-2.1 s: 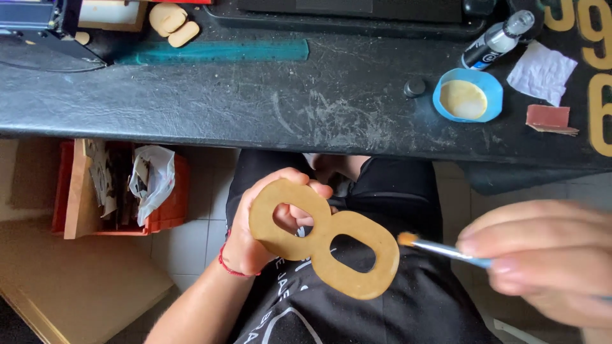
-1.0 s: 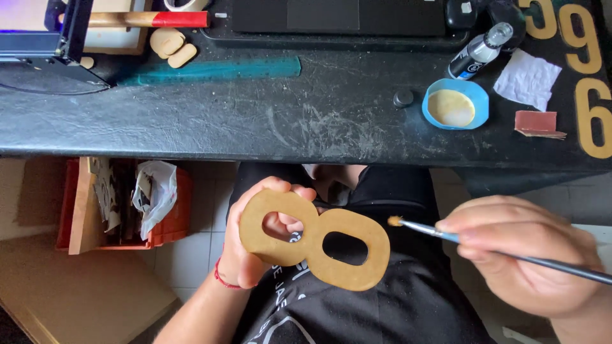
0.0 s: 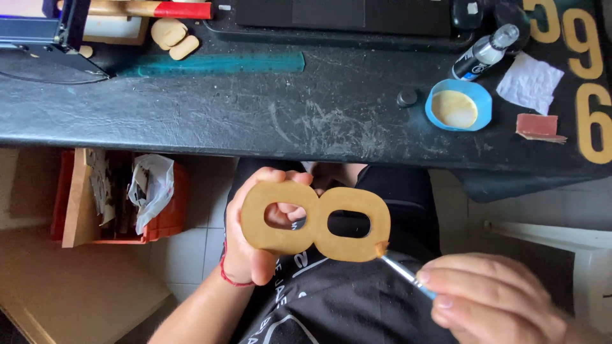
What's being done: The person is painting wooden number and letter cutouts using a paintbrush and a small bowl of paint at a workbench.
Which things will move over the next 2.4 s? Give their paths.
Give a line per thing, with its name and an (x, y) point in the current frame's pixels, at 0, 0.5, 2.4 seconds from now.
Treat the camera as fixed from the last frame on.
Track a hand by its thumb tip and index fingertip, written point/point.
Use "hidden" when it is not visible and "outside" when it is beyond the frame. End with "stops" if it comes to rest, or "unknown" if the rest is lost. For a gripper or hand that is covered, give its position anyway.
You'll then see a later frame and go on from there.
left hand: (258, 278)/(279, 174) (292, 316)/(273, 202) (246, 179)/(355, 178)

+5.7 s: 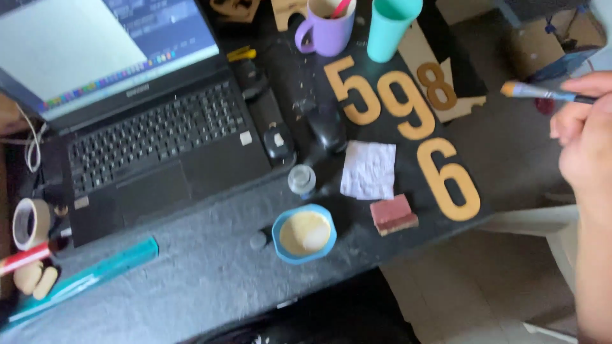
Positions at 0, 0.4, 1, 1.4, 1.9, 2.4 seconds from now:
paintbrush: (574, 97) (431, 238) (433, 241) (400, 251) (325, 176) (336, 275)
small clear bottle with black label: (302, 182) (302, 182) (302, 182) (302, 182) (301, 177) (308, 280)
black bottle cap: (258, 240) (258, 240) (258, 240) (253, 248) (242, 263) (223, 291)
right hand: outside/(563, 92) (409, 235)/(414, 235) (414, 241)/(413, 231) (365, 259)/(386, 250) (298, 197)/(320, 174) (281, 305)/(314, 268)

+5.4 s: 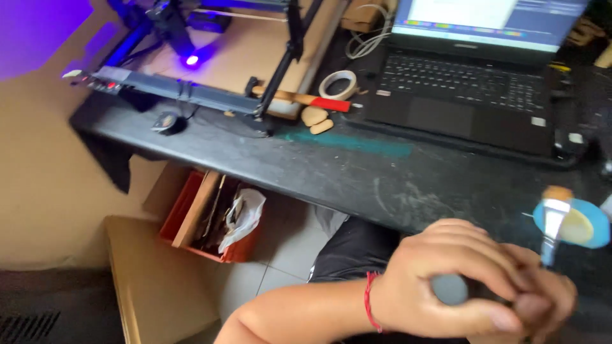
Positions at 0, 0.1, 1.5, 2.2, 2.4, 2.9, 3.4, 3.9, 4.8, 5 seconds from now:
paintbrush: hidden (560, 282) (506, 302) (541, 316) (544, 317) (514, 310) (544, 300) outside outside outside
small clear bottle with black label: hidden hidden hidden hidden hidden hidden (579, 334) outside (597, 53) outside
black bottle cap: (451, 288) (451, 288) outside outside outside outside outside outside hidden hidden
left hand: (517, 328)/(509, 304) (514, 319)/(496, 294) outside outside outside outside outside outside (611, 31)/outside outside

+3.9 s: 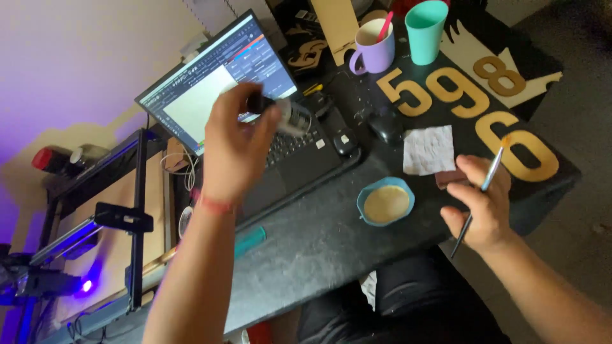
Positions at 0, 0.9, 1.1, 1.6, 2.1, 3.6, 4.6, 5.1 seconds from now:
paintbrush: (480, 196) (480, 196) (482, 195) (521, 178) outside (420, 326) outside outside
wooden number 6 cutout: (516, 146) (516, 146) (516, 146) (516, 146) (516, 146) (382, 279) outside outside
small clear bottle with black label: (290, 116) (330, 65) (337, 59) (349, 58) (349, 58) hidden hidden hidden
black bottle cap: (256, 101) hidden hidden hidden (345, 44) hidden hidden hidden
left hand: (278, 112)/(265, 94) (322, 51)/(324, 43) (329, 45)/(323, 36) (417, 149)/(414, 142) (411, 308)/(413, 302) outside/(341, 319) outside/(312, 324) outside
right hand: (444, 213)/(450, 188) (443, 217)/(450, 197) (449, 211)/(454, 198) (478, 196)/(497, 177) (541, 184)/(590, 173) (404, 339)/(417, 317) outside outside

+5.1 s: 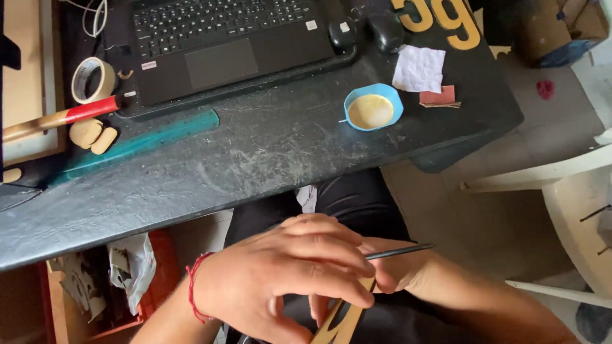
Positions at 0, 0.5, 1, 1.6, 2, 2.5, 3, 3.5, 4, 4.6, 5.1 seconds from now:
paintbrush: (368, 256) (367, 228) (435, 198) (406, 215) (421, 210) (416, 223) (407, 223) (417, 228) (387, 220) (383, 225) (470, 139)
wooden number 6 cutout: (344, 313) (247, 216) (318, 178) (369, 156) (371, 154) (358, 173) (364, 166) (355, 167) (338, 182) (344, 169) (281, 194)
left hand: (325, 327)/(364, 302) (235, 292)/(294, 234) (321, 217)/(295, 155) (383, 193)/(349, 159) (355, 201)/(348, 153) (333, 185)/(338, 195) (371, 192)/(353, 135) (361, 203)/(363, 141) (358, 198)/(325, 125) (361, 204)/(347, 138) (254, 194)/(305, 168)
right hand: (409, 276)/(326, 252) (396, 238)/(343, 222) (422, 220)/(410, 194) (374, 222)/(385, 185) (388, 196)/(391, 170) (383, 216)/(386, 187) (376, 218)/(378, 200) (368, 238)/(378, 206) (347, 227)/(361, 184) (341, 234)/(354, 197) (465, 136)/(440, 129)

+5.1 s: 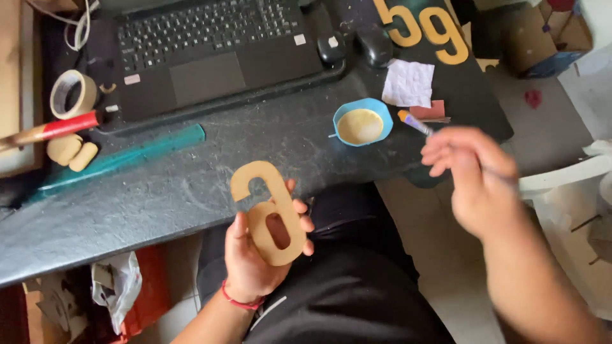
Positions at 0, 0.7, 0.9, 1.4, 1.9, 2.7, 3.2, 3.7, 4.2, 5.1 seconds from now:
paintbrush: (464, 156) (427, 91) (426, 92) (422, 102) (430, 107) (360, 281) (349, 284) (365, 273) (383, 269) (364, 217)
wooden number 6 cutout: (269, 212) (264, 218) (264, 221) (275, 220) (282, 222) (282, 229) (283, 231) (284, 233) (286, 237) (297, 248)
left hand: (240, 214)/(294, 184) (229, 220)/(302, 213) (225, 228)/(302, 214) (237, 220)/(305, 222) (247, 222)/(314, 228) (241, 233)/(311, 250) (231, 238)/(310, 255) (234, 238)/(312, 257) (236, 240)/(315, 259) (250, 242)/(317, 284)
right hand: (458, 153)/(433, 144) (393, 107)/(398, 108) (391, 108)/(396, 108) (391, 113)/(396, 113) (424, 98)/(429, 104) (328, 272)/(328, 256) (324, 280)/(318, 268) (333, 267)/(331, 255) (360, 270)/(364, 257) (338, 217)/(336, 213)

